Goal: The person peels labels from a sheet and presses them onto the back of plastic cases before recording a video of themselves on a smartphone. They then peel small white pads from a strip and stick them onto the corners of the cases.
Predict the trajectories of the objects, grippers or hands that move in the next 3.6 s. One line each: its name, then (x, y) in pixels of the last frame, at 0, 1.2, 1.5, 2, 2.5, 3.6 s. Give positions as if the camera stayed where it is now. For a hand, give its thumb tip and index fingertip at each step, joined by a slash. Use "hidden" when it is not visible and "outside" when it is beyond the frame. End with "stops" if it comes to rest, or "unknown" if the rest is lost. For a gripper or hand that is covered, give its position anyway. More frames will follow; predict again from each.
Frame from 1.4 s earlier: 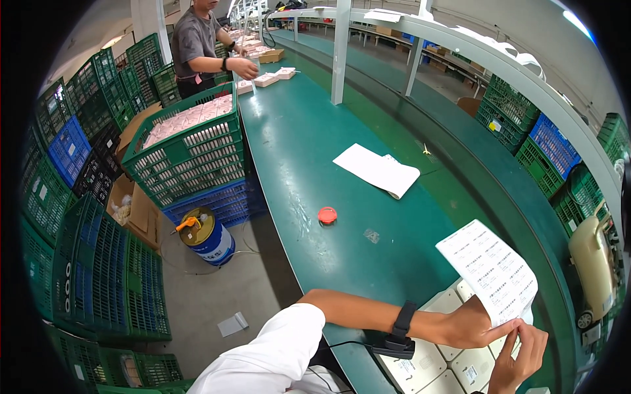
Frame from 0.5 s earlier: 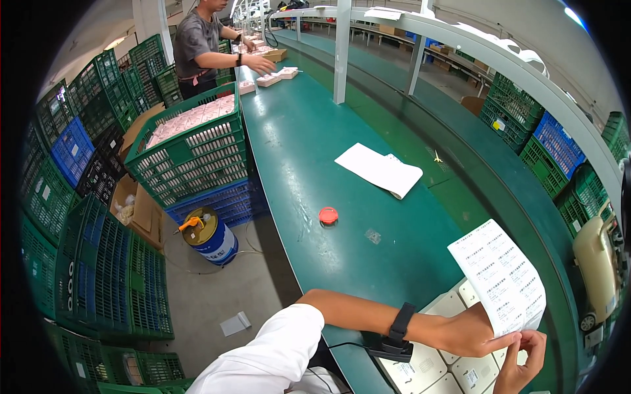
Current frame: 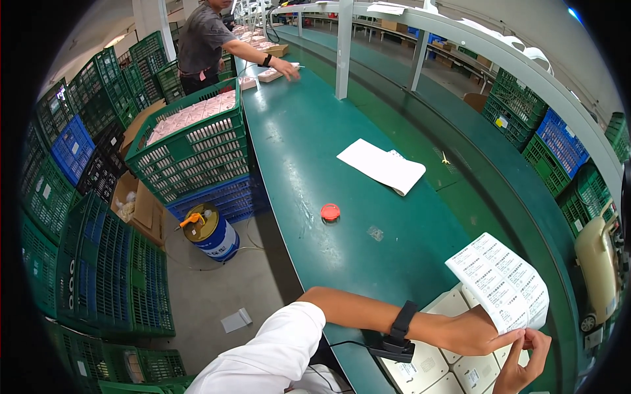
glossy sheet of printed labels: (500, 283) (509, 285) (501, 286) (500, 310) (499, 226) (471, 263)
small white printed label: hidden hidden hidden (492, 349) (527, 358) (501, 349)
left hand: (514, 335)/(522, 328) (521, 337)/(530, 326) (507, 299)/(509, 303) (511, 300)/(510, 305) (504, 246)/(510, 228) (473, 228)/(472, 226)
right hand: (524, 332)/(530, 329) (515, 346)/(519, 341) (502, 335)/(509, 335) (491, 357)/(500, 356) (531, 366)/(529, 369) (507, 349)/(509, 345)

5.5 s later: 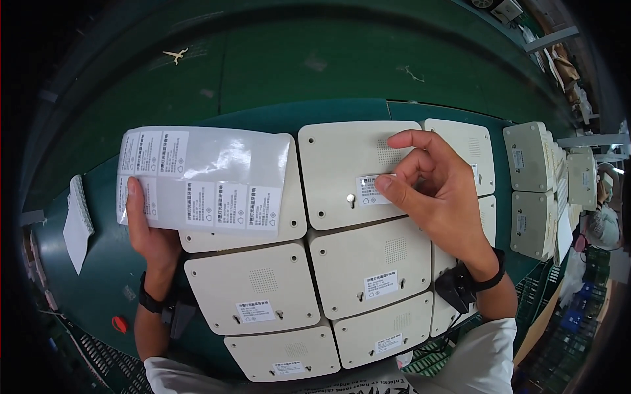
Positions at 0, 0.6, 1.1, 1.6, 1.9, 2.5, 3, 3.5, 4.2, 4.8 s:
glossy sheet of printed labels: (204, 178) (203, 178) (202, 177) (205, 177) (207, 177) (206, 173) (194, 178) (132, 312) (172, 312) (103, 177)
small white printed label: hidden hidden hidden hidden hidden hidden hidden (244, 368) (235, 341) (248, 224)
left hand: (129, 184)/(153, 157) (130, 183)/(154, 156) (131, 181)/(154, 155) (132, 179)/(157, 152) (133, 180)/(159, 154) (140, 176)/(162, 147) (123, 179)/(138, 148) (169, 361)/(140, 286) (144, 312)/(171, 245) (43, 191)/(56, 159)
right hand: (383, 185)/(393, 151) (385, 185)/(391, 148) (383, 184)/(390, 150) (382, 184)/(390, 150) (384, 185)/(393, 154) (395, 180)/(401, 150) (403, 173)/(399, 153) (284, 360)/(262, 367) (290, 330)/(274, 346) (263, 212)/(275, 211)

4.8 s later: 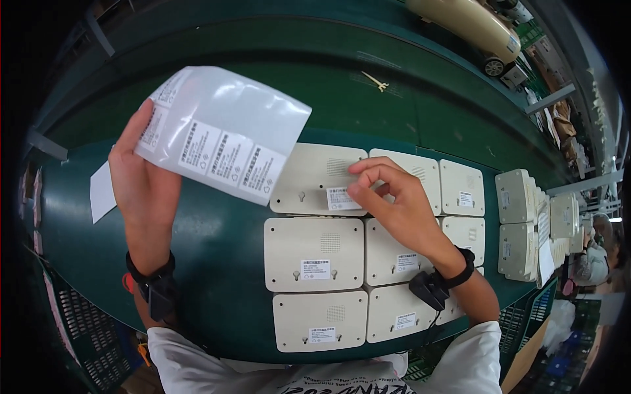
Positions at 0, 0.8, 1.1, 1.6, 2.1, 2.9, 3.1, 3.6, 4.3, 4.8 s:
glossy sheet of printed labels: (222, 130) (249, 136) (239, 134) (239, 134) (238, 134) (239, 134) (239, 134) (239, 133) (246, 131) (251, 134)
small white printed label: (342, 199) (314, 195) (312, 195) (311, 194) (310, 194) (309, 193) (308, 193) (307, 192) (313, 191) (316, 192)
left hand: (146, 107)/(172, 90) (227, 122)/(257, 118) (220, 121)/(251, 116) stops
right hand: (358, 191)/(363, 193) (329, 186)/(335, 189) (326, 188)/(332, 190) (327, 187)/(333, 190) (325, 186)/(331, 191) (324, 188)/(329, 188) (323, 187)/(328, 188) (320, 189)/(327, 188) (326, 185)/(342, 182) (344, 185)/(342, 174)

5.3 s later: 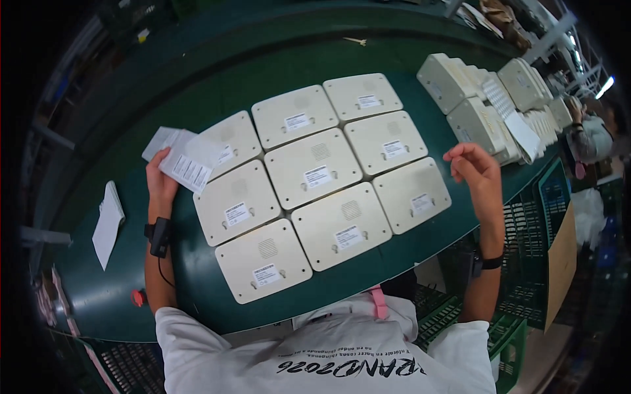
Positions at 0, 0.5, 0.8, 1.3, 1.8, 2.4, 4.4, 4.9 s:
glossy sheet of printed labels: (182, 156) (173, 232) (181, 237) (183, 253) stops
left hand: (166, 147)/(175, 136) (162, 236)/(145, 217) (185, 253)/(159, 243) (217, 301)/(209, 297) (240, 308)/(236, 305) (365, 321)/(366, 317) unknown
right hand: (451, 158)/(447, 154) (434, 173)/(432, 172) (436, 179)/(436, 173) (439, 184)/(438, 182) (447, 186)/(446, 184) unknown

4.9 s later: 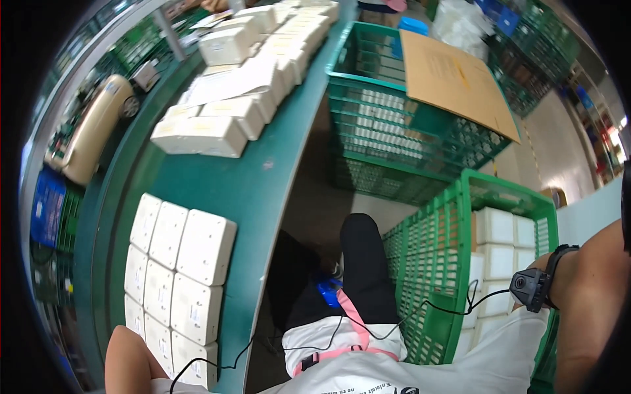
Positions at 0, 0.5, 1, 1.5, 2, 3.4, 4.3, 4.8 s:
folded white sheet of round pads: (229, 83) (233, 84) (225, 56) (257, 346) (271, 340) (243, 393) outside outside
right hand: (582, 216)/(609, 178) (266, 83)/(265, 68) (275, 30)/(266, 5) (244, 326)/(216, 317) (264, 320)/(251, 307) (206, 381)/(203, 381) (208, 379)/(205, 377) (213, 374)/(206, 381)

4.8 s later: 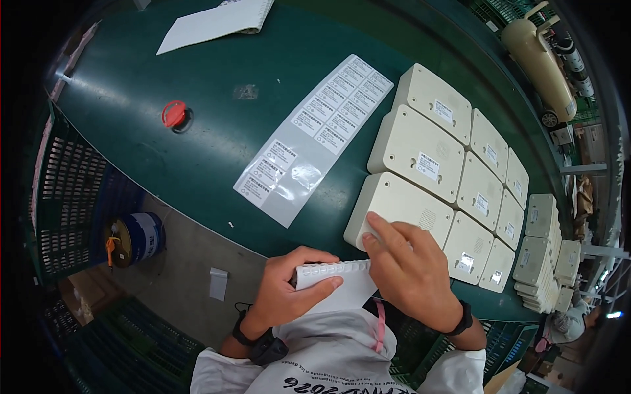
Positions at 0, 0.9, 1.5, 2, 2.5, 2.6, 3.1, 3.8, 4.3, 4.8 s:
folded white sheet of round pads: (335, 285) (356, 311) (359, 300) (352, 291) (353, 291) (353, 291) (352, 289) (352, 289) (355, 300) (377, 314)
small round white pad: hidden hidden (408, 295) (439, 259) (435, 261) (435, 261) stops
small round white pad: hidden hidden hidden hidden hidden hidden (459, 246) (451, 230) (445, 218) (445, 218)
left hand: (337, 284)/(332, 264) (350, 304)/(346, 288) (351, 296)/(346, 278) (347, 288)/(342, 270) unknown
right hand: (384, 253)/(375, 239) (393, 301)/(394, 287) (410, 290)/(419, 285) (435, 266)/(441, 259) (435, 272)/(439, 273) (437, 276)/(438, 276) (455, 253)/(461, 243) (450, 227)/(450, 215) (445, 259)/(448, 237) (407, 318)/(413, 298)

